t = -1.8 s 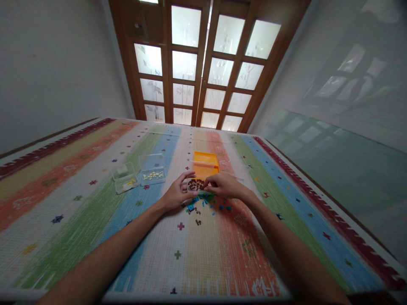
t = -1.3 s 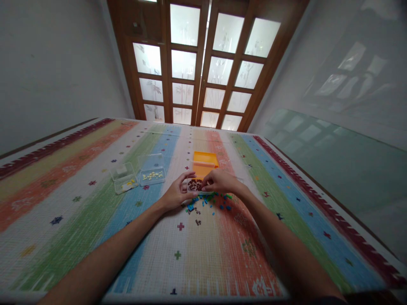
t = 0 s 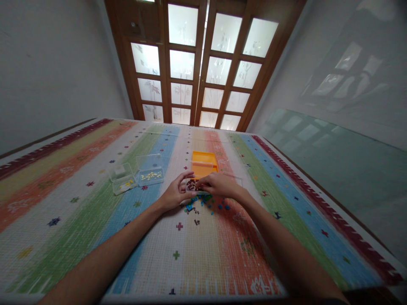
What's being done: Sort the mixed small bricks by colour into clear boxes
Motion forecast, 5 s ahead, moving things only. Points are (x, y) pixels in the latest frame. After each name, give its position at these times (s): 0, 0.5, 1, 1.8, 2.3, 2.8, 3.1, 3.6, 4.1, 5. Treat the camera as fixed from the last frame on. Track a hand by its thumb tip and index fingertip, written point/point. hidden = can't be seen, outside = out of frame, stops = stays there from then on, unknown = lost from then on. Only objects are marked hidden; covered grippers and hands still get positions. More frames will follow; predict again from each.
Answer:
right hand: (203, 188)/(196, 191) (201, 185)/(197, 188) (202, 215)/(198, 214) (200, 212)/(195, 213) (203, 217)/(199, 217) (205, 217)/(202, 216) (207, 214)/(203, 216) (207, 214)/(203, 217) (204, 217)/(200, 218) (198, 190)/(195, 192)

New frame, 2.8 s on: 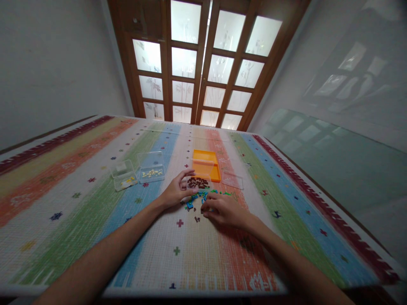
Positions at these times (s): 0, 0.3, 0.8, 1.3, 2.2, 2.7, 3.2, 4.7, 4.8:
right hand: (206, 214)/(202, 213) (207, 212)/(203, 213) (207, 212)/(203, 215) (204, 214)/(200, 215) (199, 188)/(196, 190) (197, 187)/(192, 189) (200, 184)/(195, 186) (202, 209)/(196, 210) (199, 211)/(194, 213)

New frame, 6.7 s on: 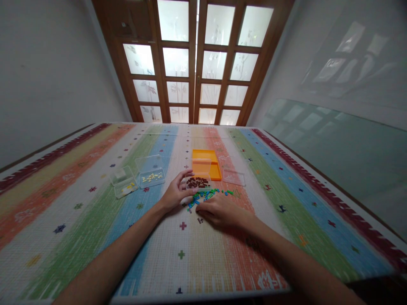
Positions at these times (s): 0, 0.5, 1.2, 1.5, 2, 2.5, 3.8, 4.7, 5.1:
right hand: (202, 212)/(201, 216) (212, 215)/(210, 219) (208, 224)/(202, 224) (206, 220)/(202, 224) (203, 225)/(200, 226) (205, 220)/(201, 219) (191, 213)/(192, 214) (204, 217)/(200, 215) (202, 217)/(200, 216)

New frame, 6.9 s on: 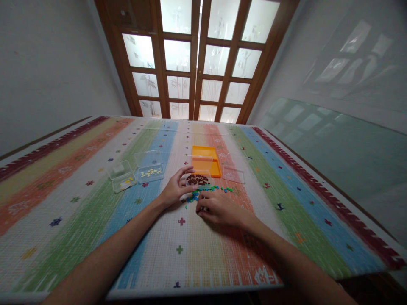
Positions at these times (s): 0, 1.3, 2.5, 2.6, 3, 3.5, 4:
right hand: (201, 212)/(198, 214) (202, 211)/(197, 214) (201, 212)/(198, 216) (202, 211)/(197, 213) (200, 210)/(199, 209) (201, 191)/(201, 189) (194, 187)/(195, 191)

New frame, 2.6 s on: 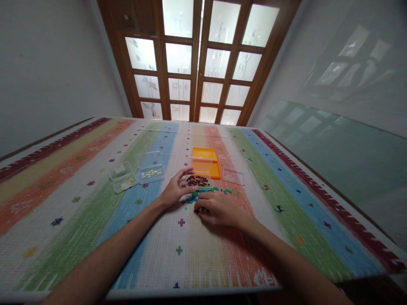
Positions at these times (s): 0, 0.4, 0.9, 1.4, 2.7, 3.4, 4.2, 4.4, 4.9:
right hand: (201, 213)/(197, 214) (200, 211)/(199, 210) (201, 192)/(201, 190) (194, 188)/(195, 192) (194, 187)/(194, 187) (199, 187)/(201, 188) (206, 217)/(203, 215) (205, 218)/(203, 217) (208, 215)/(203, 215)

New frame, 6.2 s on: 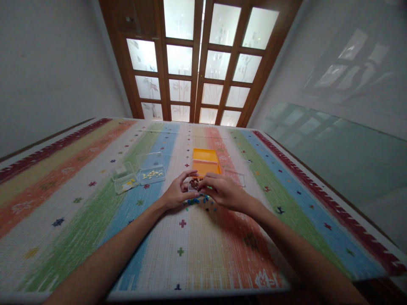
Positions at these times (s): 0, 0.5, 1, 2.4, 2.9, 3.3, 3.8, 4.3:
bunch of small brown bricks: (200, 188) (192, 183) (192, 183) hidden hidden hidden hidden hidden
right hand: (203, 191)/(199, 192) (195, 189)/(191, 191) (195, 189)/(191, 188) (214, 209)/(208, 209) (207, 205)/(203, 206) (198, 190)/(195, 192) (201, 188)/(195, 191) (232, 184)/(227, 186)

